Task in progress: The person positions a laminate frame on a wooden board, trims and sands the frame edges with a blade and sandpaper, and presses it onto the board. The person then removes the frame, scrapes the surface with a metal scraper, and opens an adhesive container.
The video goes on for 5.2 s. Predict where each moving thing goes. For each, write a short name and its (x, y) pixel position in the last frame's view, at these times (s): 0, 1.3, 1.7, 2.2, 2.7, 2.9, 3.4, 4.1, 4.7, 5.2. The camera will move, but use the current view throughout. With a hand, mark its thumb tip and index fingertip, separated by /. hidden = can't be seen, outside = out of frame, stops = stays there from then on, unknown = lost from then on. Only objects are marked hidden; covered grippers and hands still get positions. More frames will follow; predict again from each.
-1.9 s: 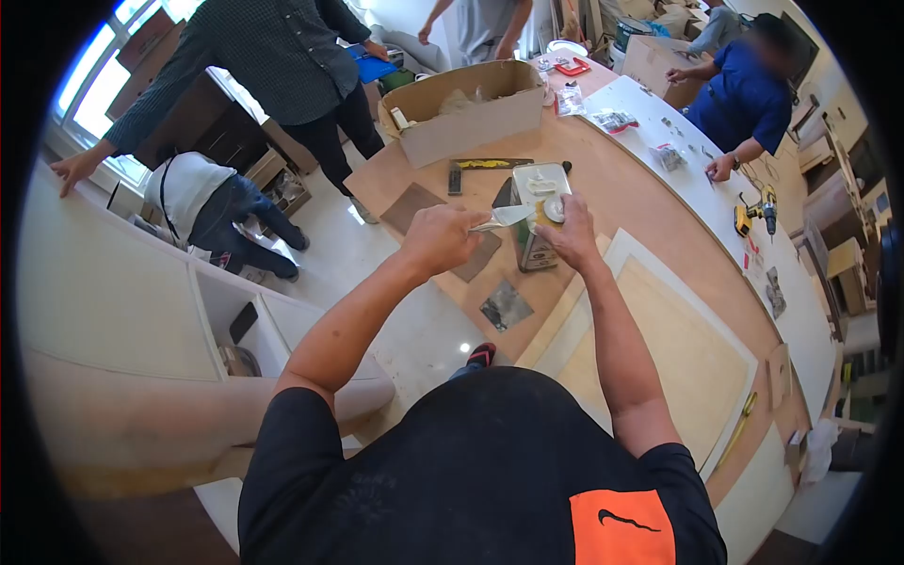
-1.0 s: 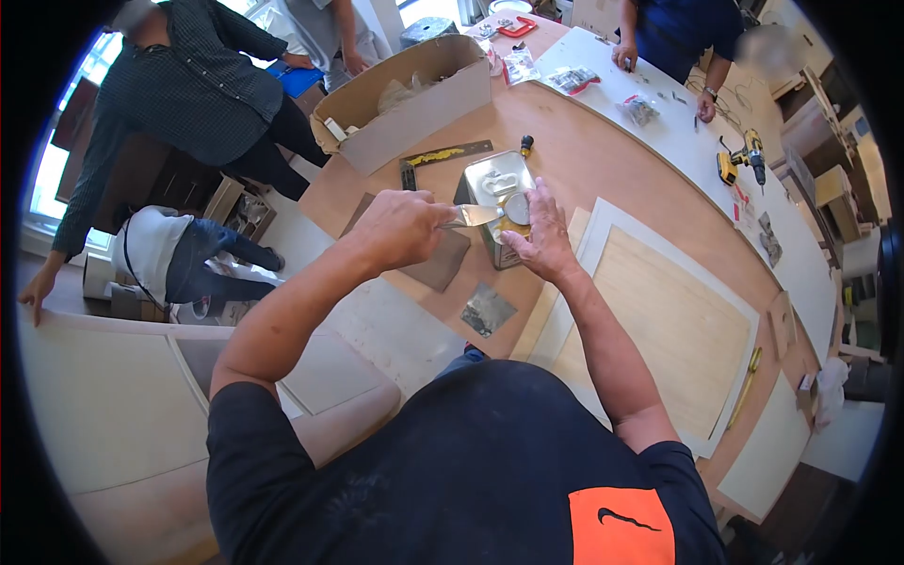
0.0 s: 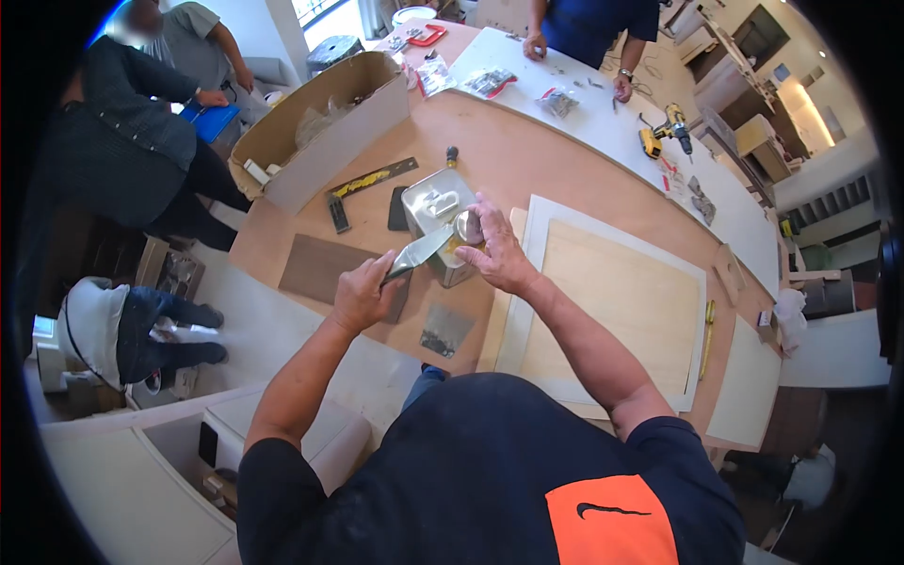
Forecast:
metal scraper: (415, 254) (431, 261) (431, 265) (416, 177) (469, 157) stops
round metal can lid: (469, 226) (477, 218) (474, 227) (477, 224) (500, 237) (490, 249) (494, 247) hidden hidden hidden
left hand: (398, 280)/(394, 252) (446, 298)/(433, 287) (442, 297)/(428, 288) (424, 204)/(411, 198) (450, 178)/(441, 173) (450, 176)/(439, 171) (441, 183)/(440, 174) stops
right hand: (458, 253)/(471, 205) (475, 239)/(477, 218) (475, 252)/(480, 212) (472, 252)/(485, 221) (486, 255)/(496, 221) (486, 264)/(492, 232) (480, 259)/(494, 224) (482, 260)/(516, 253) (715, 300)/(712, 294) (716, 373)/(725, 376)

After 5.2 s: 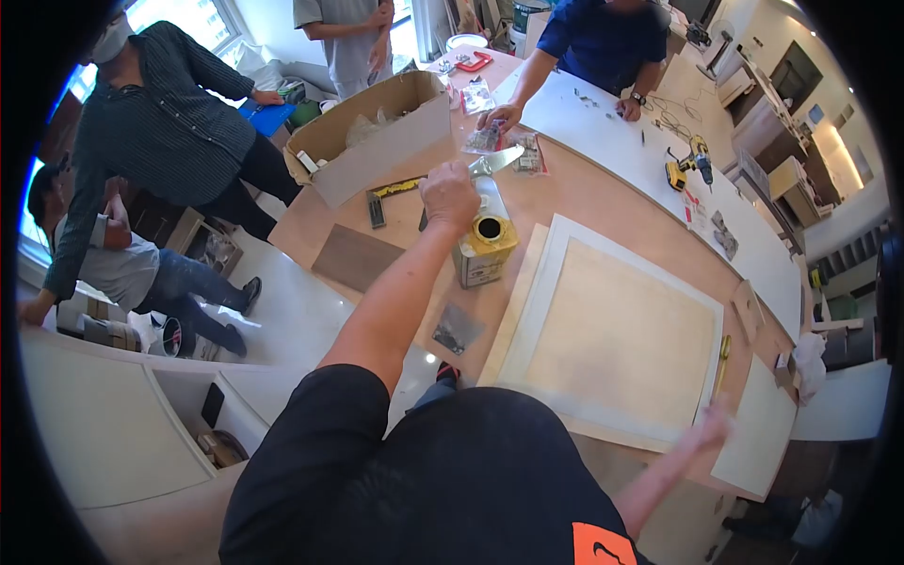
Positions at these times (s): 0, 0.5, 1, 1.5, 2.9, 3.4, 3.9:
metal scraper: (486, 165) (487, 163) (484, 168) (458, 160) (476, 372) stops
round metal can lid: hidden (542, 236) (516, 209) stops
left hand: (465, 181)/(461, 178) (466, 182)/(460, 177) (468, 181)/(461, 178) (460, 183)/(449, 179) (486, 394)/(472, 394) stops
right hand: (720, 397)/(730, 403) (527, 243)/(554, 227) (530, 289)/(548, 275) (559, 386)/(558, 388) (681, 414)/(698, 415) (682, 412)/(701, 409) (633, 412)/(655, 396)

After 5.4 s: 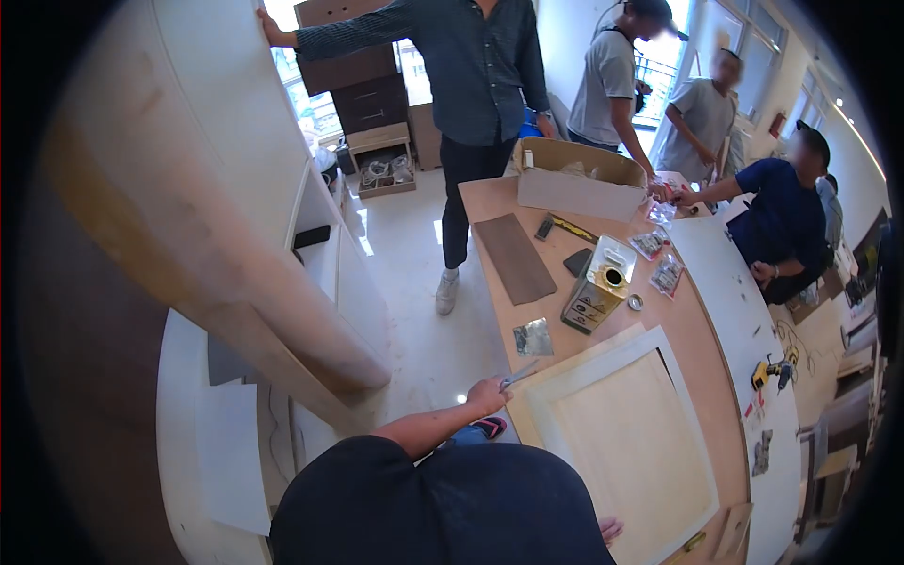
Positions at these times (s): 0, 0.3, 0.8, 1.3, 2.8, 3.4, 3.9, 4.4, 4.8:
metal scraper: (514, 377) (425, 296) (222, 185) (333, 208) hidden (597, 334) stops
white and grey laminate frame: (629, 449) (629, 449) (629, 449) (629, 449) (629, 449) (629, 449) (641, 457) (641, 464) (658, 462)
left hand: (511, 395)/(503, 388) (433, 318)/(422, 321) (224, 199)/(217, 211) (366, 216)/(362, 217) (599, 326)/(592, 321) (583, 394)/(582, 377) (573, 391)/(572, 373) (581, 388)/(576, 371) (610, 372)/(608, 368)
right hand: (599, 512)/(618, 514) (595, 504)/(617, 502) (589, 496)/(612, 493) (596, 514)/(619, 515) (593, 519)/(619, 520) (607, 530)/(631, 535) (620, 562)/outside outside outside

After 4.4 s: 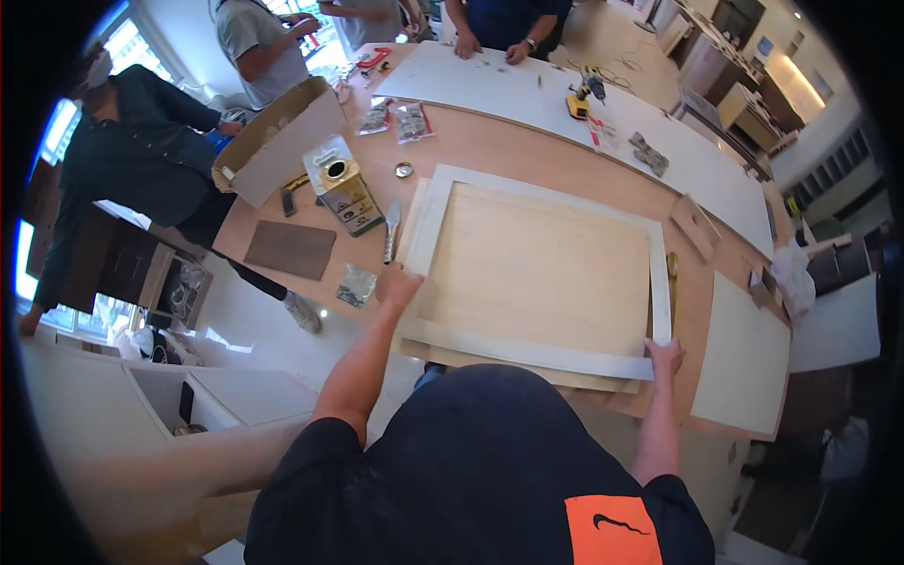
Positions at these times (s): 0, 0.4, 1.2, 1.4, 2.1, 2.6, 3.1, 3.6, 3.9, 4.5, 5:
white and grey laminate frame: (544, 268) (550, 254) (524, 274) (512, 264) (533, 229) (526, 267) (519, 294) (524, 293) (525, 286) stops
left hand: (418, 278)/(402, 272) (418, 245)/(415, 244) (385, 268)/(387, 244) (368, 238)/(373, 229) (324, 199)/(329, 200) (384, 199)/(381, 205) (400, 279)/(383, 268) (399, 319)/(381, 303) (400, 318)/(384, 305) (399, 319)/(380, 306) (398, 319)/(381, 312)
right hand: (649, 344)/(672, 341) (670, 320)/(684, 322) (669, 359)/(673, 335) (698, 343)/(694, 318) (761, 291)/(762, 281) (718, 259)/(719, 256) (641, 322)/(667, 314) (617, 405)/(634, 411) (636, 391)/(651, 395) (616, 389)/(616, 389) (614, 388)/(613, 392)

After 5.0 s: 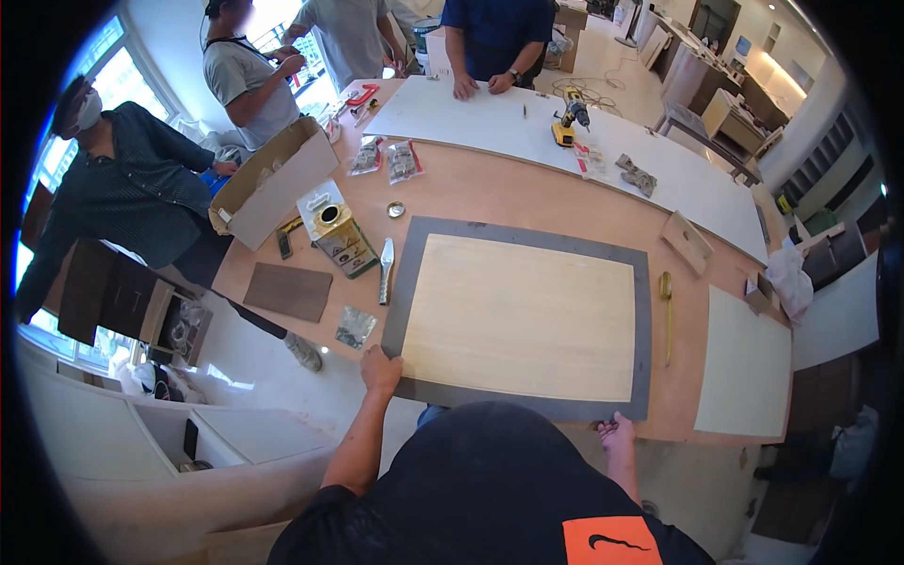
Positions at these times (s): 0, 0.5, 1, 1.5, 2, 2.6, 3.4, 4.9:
white and grey laminate frame: (521, 316) (518, 315) (516, 317) (516, 316) (515, 317) (536, 313) (513, 293) (591, 162)
left hand: (397, 359)/(380, 353) (398, 358)/(380, 351) (396, 358)/(380, 350) (395, 358)/(380, 350) (397, 358)/(378, 350) (428, 359)/(420, 361) (415, 280)/(396, 250) (360, 161)/(372, 165)
right hand: (616, 412)/(615, 416) (633, 413)/(639, 415) (635, 412)/(647, 410) (635, 412)/(647, 409) (641, 413)/(654, 411) (496, 346)/(502, 331) (435, 273)/(439, 282) (738, 367)/(729, 351)

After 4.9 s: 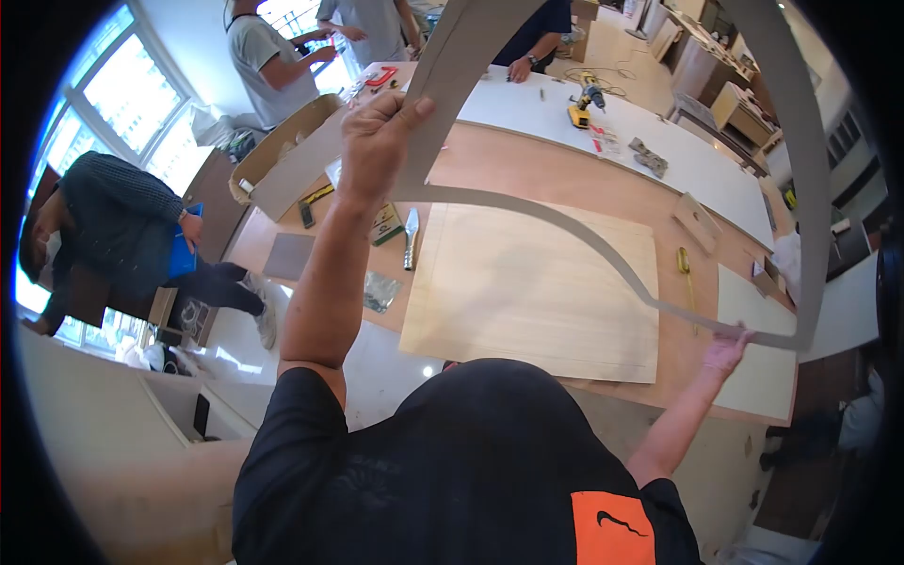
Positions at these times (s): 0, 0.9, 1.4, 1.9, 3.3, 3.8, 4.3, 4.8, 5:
white and grey laminate frame: (614, 127) (536, 297) (537, 293) (544, 283) (542, 303) (558, 309) stops
dark sanding block: (337, 203) (337, 203) (337, 203) (337, 203) (346, 234) (418, 312) (429, 306) (425, 333) (433, 342)
left hand: (429, 99)/(436, 106) (425, 306)/(415, 308) (413, 353)/(410, 355) (445, 364)/(436, 368) (342, 251)/(339, 245) (404, 329)/(405, 320) (427, 329)/(428, 296) (423, 322)/(436, 319) (418, 339)/(425, 341)
right hand: (749, 334)/(740, 320) (649, 288)/(666, 281) (552, 354)/(556, 348) (494, 359)/(497, 361) (477, 390)/(474, 385) (488, 387)/(476, 380) (476, 383)/(470, 377) (469, 384)/(468, 380) (469, 383)/(469, 380)

